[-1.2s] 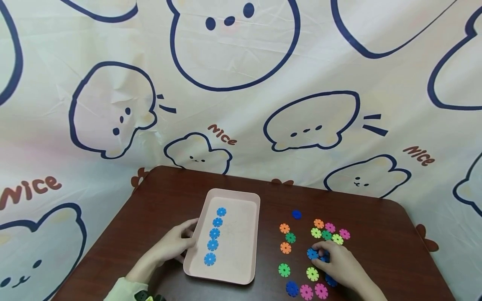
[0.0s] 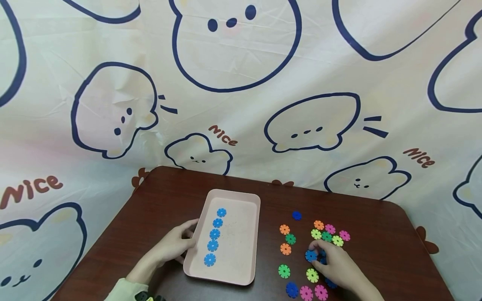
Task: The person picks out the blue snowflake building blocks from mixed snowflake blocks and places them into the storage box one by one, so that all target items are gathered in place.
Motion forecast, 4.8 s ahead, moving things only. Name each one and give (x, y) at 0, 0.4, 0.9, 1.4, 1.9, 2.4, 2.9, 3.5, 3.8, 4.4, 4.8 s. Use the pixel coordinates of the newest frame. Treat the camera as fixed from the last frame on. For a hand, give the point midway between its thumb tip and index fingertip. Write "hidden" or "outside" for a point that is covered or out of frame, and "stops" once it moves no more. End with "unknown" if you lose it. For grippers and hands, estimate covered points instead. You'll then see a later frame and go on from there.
light blue snowflake block: (311, 256) (307, 252) (287, 248) (260, 248) (239, 256) (235, 264) stops
right hand: (305, 257) (301, 252) (280, 248) (253, 248) (233, 257) (228, 264) (237, 256) (269, 247) (290, 246) (319, 246) (318, 248)

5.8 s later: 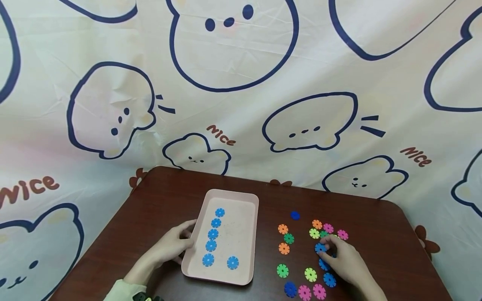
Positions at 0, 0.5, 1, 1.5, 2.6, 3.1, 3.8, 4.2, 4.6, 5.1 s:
light blue snowflake block: (320, 248) (318, 248) (310, 246) (293, 244) (247, 243) (239, 246) (237, 247) stops
right hand: (314, 249) (313, 246) (304, 244) (286, 243) (241, 243) (232, 246) (232, 246) (239, 240) (257, 236) (293, 236)

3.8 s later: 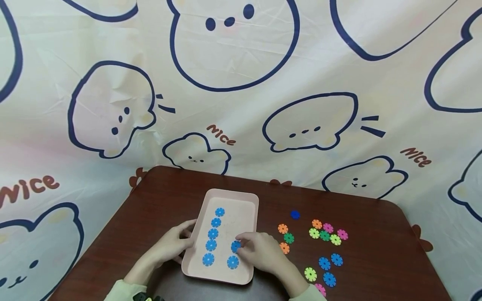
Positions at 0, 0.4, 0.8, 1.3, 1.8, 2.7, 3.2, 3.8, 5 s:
light blue snowflake block: (325, 263) (325, 263) (325, 263) (325, 263) (325, 263) (324, 262) (324, 262) (322, 262) (301, 250)
right hand: (232, 246) (239, 240) (256, 236) (293, 236) (312, 247) (320, 263) (320, 264) (318, 263) (296, 249)

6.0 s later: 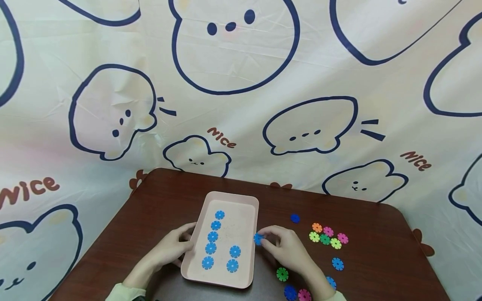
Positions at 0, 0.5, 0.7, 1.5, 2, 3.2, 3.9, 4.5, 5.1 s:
light blue snowflake block: (258, 239) (245, 239) (242, 239) stops
right hand: (254, 239) (241, 239) (237, 237) (238, 236) (251, 238) (314, 251) (326, 260) (330, 264) (329, 264)

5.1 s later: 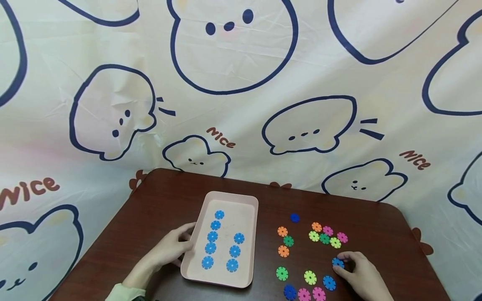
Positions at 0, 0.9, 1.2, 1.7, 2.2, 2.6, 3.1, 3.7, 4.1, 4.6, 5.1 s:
light blue snowflake block: (338, 263) (337, 262) (336, 261) (335, 260) (324, 250) (306, 245) (282, 233) (258, 224) (246, 224) (239, 225) (239, 225)
right hand: (329, 263) (330, 263) (330, 261) (328, 259) (318, 250) (300, 245) (277, 232) (253, 224) (242, 223) (236, 224) (248, 221)

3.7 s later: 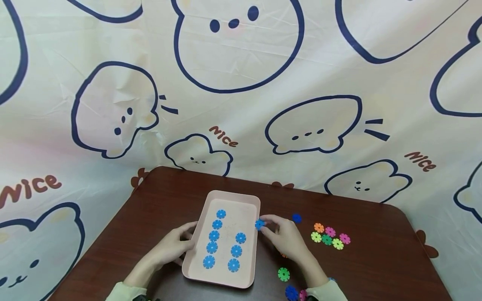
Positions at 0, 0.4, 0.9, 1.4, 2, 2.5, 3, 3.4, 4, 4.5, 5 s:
light blue snowflake block: (260, 224) (248, 224) (241, 225) stops
right hand: (255, 224) (243, 223) (238, 224) (250, 221) (279, 228) (308, 241) (320, 264) (323, 278) (323, 284) stops

